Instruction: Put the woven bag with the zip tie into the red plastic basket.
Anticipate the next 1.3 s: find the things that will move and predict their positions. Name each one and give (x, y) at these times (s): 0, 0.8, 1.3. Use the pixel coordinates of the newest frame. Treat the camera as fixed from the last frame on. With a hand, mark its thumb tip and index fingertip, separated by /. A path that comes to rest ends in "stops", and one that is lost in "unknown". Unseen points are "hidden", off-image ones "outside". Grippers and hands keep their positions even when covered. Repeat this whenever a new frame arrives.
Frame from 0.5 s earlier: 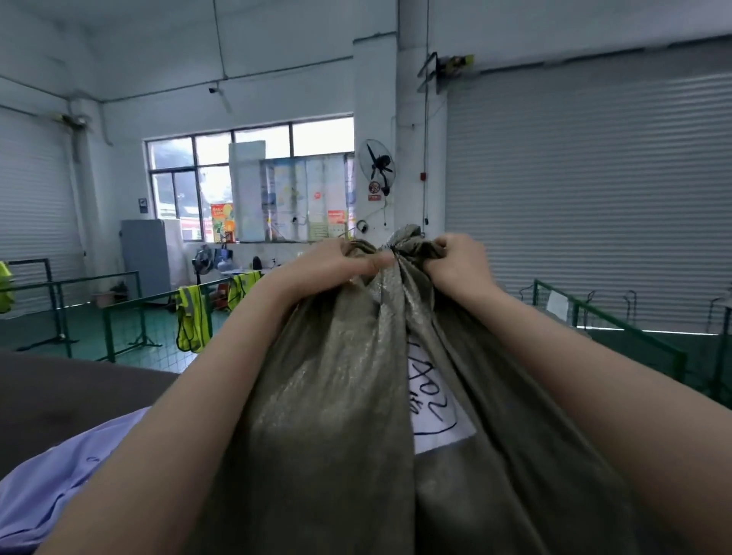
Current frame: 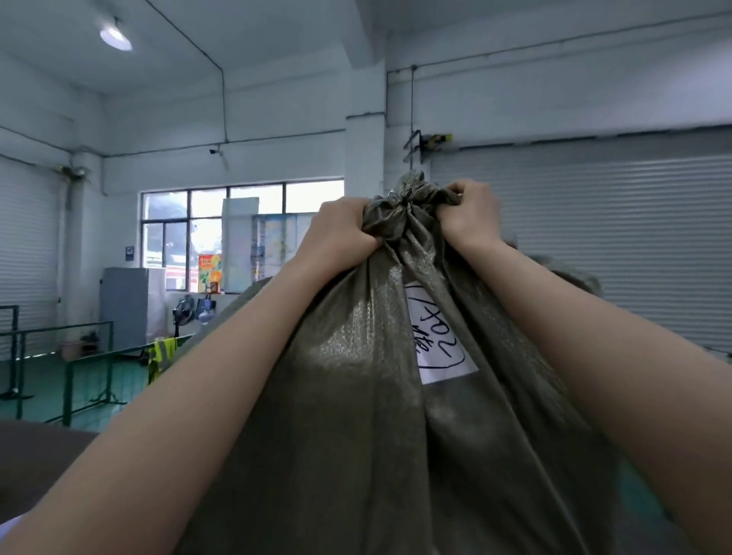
gray-green woven bag with zip tie: (400, 389) (368, 315) (387, 383)
left hand: (374, 236)/(376, 233) (348, 232)/(351, 227) (367, 317)/(369, 312)
right hand: (442, 201)/(436, 193) (414, 206)/(414, 195) (415, 302)/(413, 292)

